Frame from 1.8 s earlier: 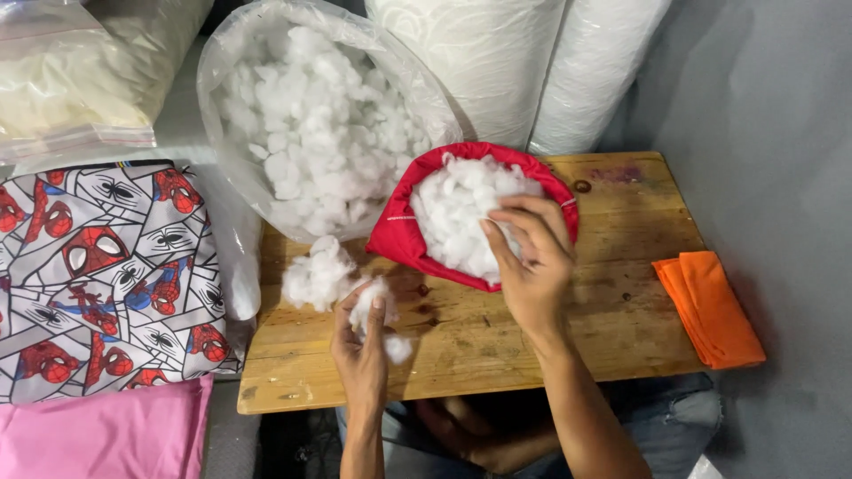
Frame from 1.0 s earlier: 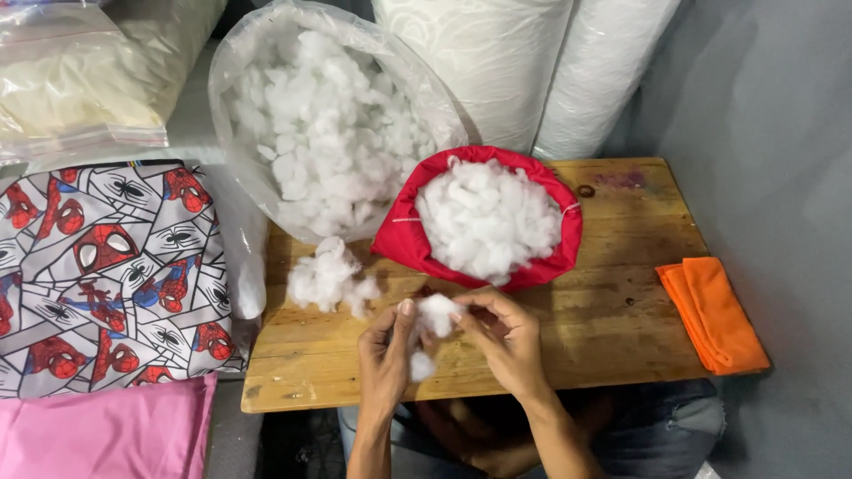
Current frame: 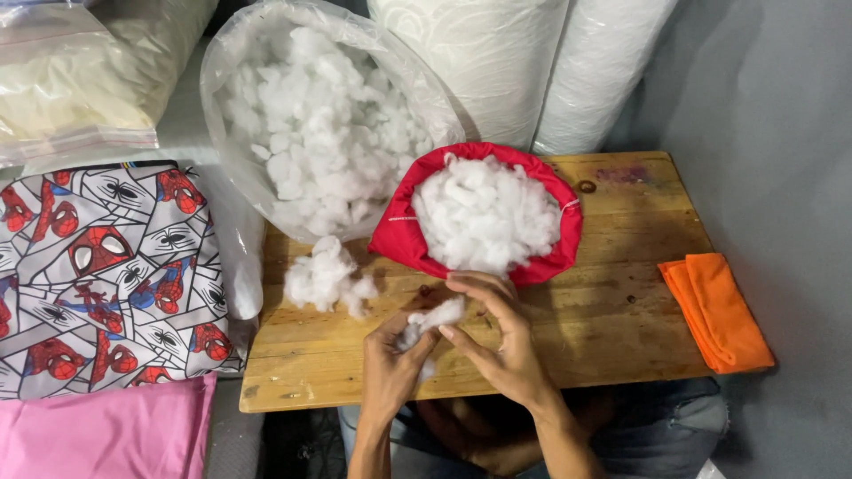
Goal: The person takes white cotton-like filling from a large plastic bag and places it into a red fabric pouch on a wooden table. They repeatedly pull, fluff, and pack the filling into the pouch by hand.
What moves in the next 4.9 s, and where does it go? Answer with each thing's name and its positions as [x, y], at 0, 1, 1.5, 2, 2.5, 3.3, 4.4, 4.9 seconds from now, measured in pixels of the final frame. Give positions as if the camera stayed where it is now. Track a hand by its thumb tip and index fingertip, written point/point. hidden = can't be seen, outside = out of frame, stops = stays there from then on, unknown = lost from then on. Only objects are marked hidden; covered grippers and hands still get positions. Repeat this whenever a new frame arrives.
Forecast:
white filling clump: [431, 319] [432, 319] [373, 307] [392, 317] [427, 323] [438, 328] [433, 326] [431, 327]
left hand: [437, 326]/[438, 314] [436, 322]/[436, 317] [374, 304]/[379, 303] [391, 314]/[392, 309] [431, 319]/[434, 313] [440, 331]/[445, 344] [444, 327]/[441, 310] [441, 328]/[439, 323]
right hand: [444, 326]/[448, 282] [450, 324]/[452, 318] [520, 301]/[522, 287] [543, 191]/[541, 188] [483, 303]/[482, 270] [461, 317]/[460, 309] [463, 336]/[457, 318] [452, 332]/[454, 328]

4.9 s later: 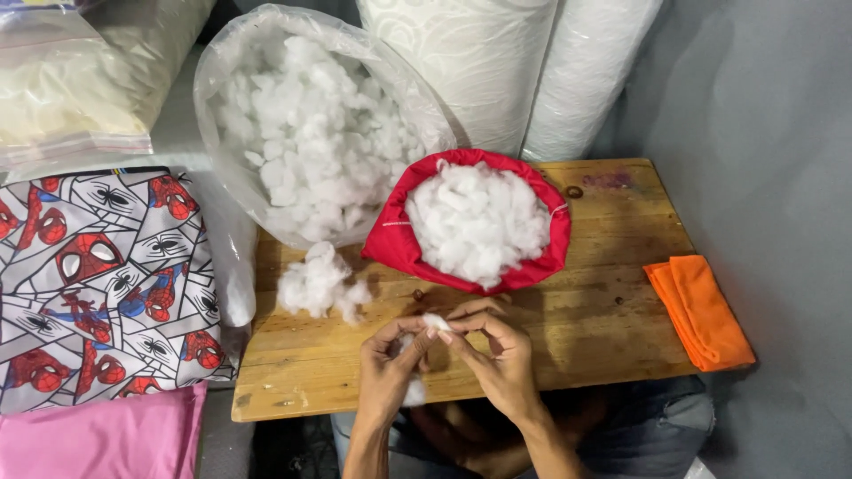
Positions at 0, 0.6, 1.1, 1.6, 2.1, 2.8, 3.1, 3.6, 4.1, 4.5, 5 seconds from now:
white filling clump: [426, 330] [379, 353] [382, 343] [422, 317] [427, 311] [373, 314] [374, 311] [376, 318] [384, 327] [406, 306] [429, 303]
left hand: [435, 332]/[433, 326] [396, 319]/[399, 311] [367, 305]/[387, 297] [426, 320]/[424, 303] [445, 328]/[429, 298] [377, 314]/[379, 318] [379, 309]/[377, 312] [384, 298]/[397, 285] [385, 333]/[387, 295] [414, 319]/[391, 279] [416, 313]/[414, 297]
right hand: [447, 334]/[449, 330] [418, 201]/[413, 210] [433, 231]/[419, 223] [435, 325]/[433, 313] [449, 322]/[449, 304] [442, 203]/[459, 209] [439, 207]/[432, 202] [426, 229]/[425, 221] [418, 211]/[406, 206] [413, 318]/[396, 286] [435, 305]/[426, 293]

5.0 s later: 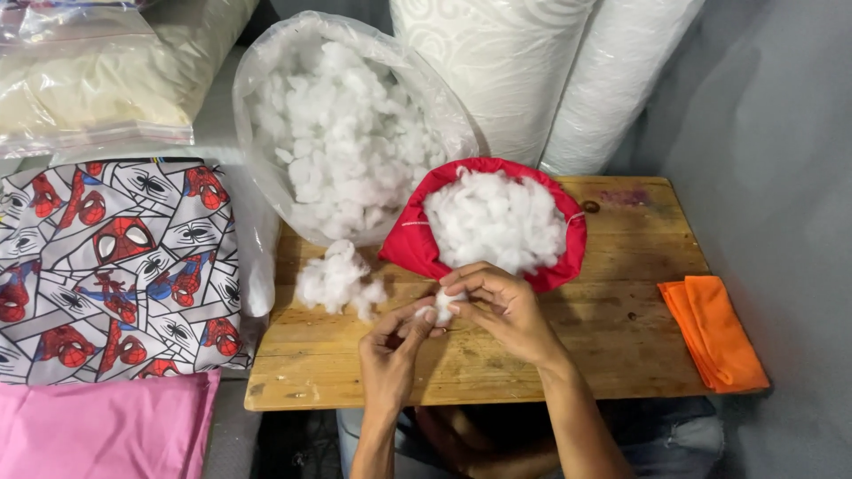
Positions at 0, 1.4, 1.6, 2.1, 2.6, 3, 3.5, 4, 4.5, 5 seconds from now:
white filling clump: [446, 306] [503, 277] [499, 278] [557, 272] hidden hidden hidden hidden hidden hidden
left hand: [432, 315]/[431, 300] [495, 276]/[497, 262] [494, 275]/[495, 261] [432, 206]/[428, 197] [440, 244]/[443, 238] [397, 265]/[397, 258] [298, 301]/[295, 294] [520, 394]/[514, 366] [515, 394]/[522, 381] [477, 467]/[467, 457]
right hand: [453, 308]/[445, 295] [515, 286]/[523, 271] [501, 289]/[510, 266] [569, 281]/[577, 268] [510, 227]/[514, 217] [443, 241]/[437, 241] [468, 252]/[452, 247] [408, 304]/[385, 303] [407, 310]/[394, 308] [458, 283]/[441, 280]

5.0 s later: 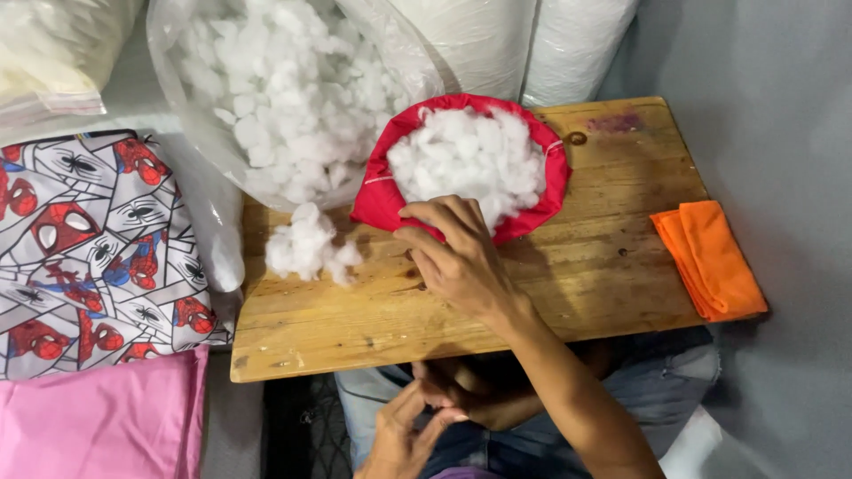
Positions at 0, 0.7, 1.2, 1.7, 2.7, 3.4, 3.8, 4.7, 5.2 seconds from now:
small pile of white filling: [309, 245] [309, 245] [315, 258] [341, 263] [309, 277] [323, 277] stops
white filling clump: hidden hidden hidden hidden [415, 279] [438, 287] [516, 286] [498, 281] [518, 284]
left hand: [462, 416]/[452, 407] [481, 462]/[521, 426] [327, 310]/[328, 299] [344, 291]/[346, 263] [338, 299]/[314, 283] [417, 296]/[416, 276] [405, 298]/[388, 268] [468, 270]/[462, 242] [436, 229]/[455, 227]
right hand: [422, 234]/[401, 232] [345, 284]/[336, 237] [363, 273]/[350, 264] [359, 313]/[352, 259] [444, 286]/[437, 277] [436, 302]/[442, 259] [508, 285]/[508, 275] [494, 283]/[499, 267] [497, 281]/[504, 278]

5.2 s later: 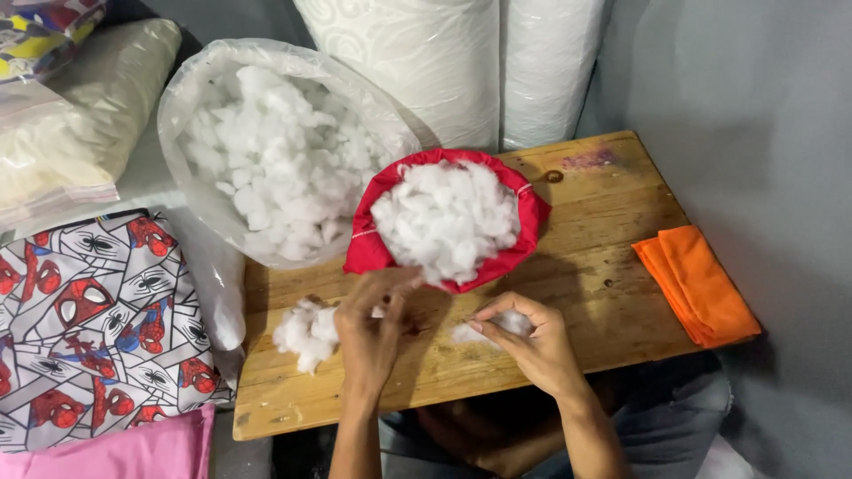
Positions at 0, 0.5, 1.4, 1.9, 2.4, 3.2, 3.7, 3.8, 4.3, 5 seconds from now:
white filling clump: [493, 327] [496, 320] [495, 324] [489, 314] [510, 301] [511, 295] [505, 281] [501, 280] [479, 280] [508, 211]
left hand: [405, 283]/[422, 280] [417, 226]/[410, 224] [493, 324]/[491, 300] [485, 361]/[480, 353] [529, 470]/[528, 427] [406, 267]/[399, 255] [410, 223]/[413, 216] [412, 226]/[410, 214] [454, 282]/[456, 265] [419, 242]/[403, 225]
right hand: [473, 325]/[479, 323] [487, 337]/[495, 299] [488, 331]/[491, 317] [485, 324]/[492, 302] [501, 314]/[512, 287] [507, 307]/[511, 290] [500, 293]/[504, 262] [496, 291]/[500, 262] [503, 282]/[497, 276] [491, 227]/[503, 207]

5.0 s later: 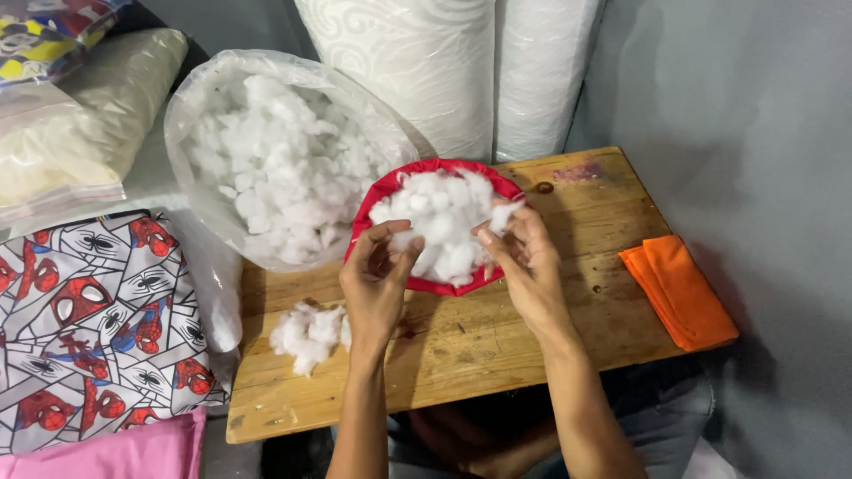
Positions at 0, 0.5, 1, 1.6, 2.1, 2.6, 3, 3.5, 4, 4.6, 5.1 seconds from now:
small pile of white filling: [309, 334] [309, 334] [309, 334] [309, 334] [309, 334] [309, 334] [309, 334] [316, 328] [288, 331] stops
white filling clump: [503, 217] [473, 239] [444, 260] [522, 200] hidden hidden hidden hidden hidden hidden hidden
white filling clump: hidden hidden hidden hidden hidden hidden hidden hidden [401, 326] [464, 302] [518, 257]
left hand: [418, 245]/[403, 229] [397, 241]/[384, 230] [444, 260]/[433, 239] [405, 222]/[379, 208] [449, 241]/[447, 237] [428, 246]/[428, 239] [364, 288]/[359, 281] [320, 359]/[332, 319] [383, 339]/[363, 309] [370, 265]/[351, 252] [407, 265]/[405, 243]
right hand: [487, 232]/[498, 214] [473, 229]/[465, 217] [452, 267]/[450, 250] [520, 215]/[525, 209] [506, 228]/[493, 215] [459, 243]/[445, 216] [522, 243]/[530, 230] [357, 370]/[351, 323] [397, 336]/[394, 319] [451, 310]/[456, 288] [500, 260]/[509, 240]

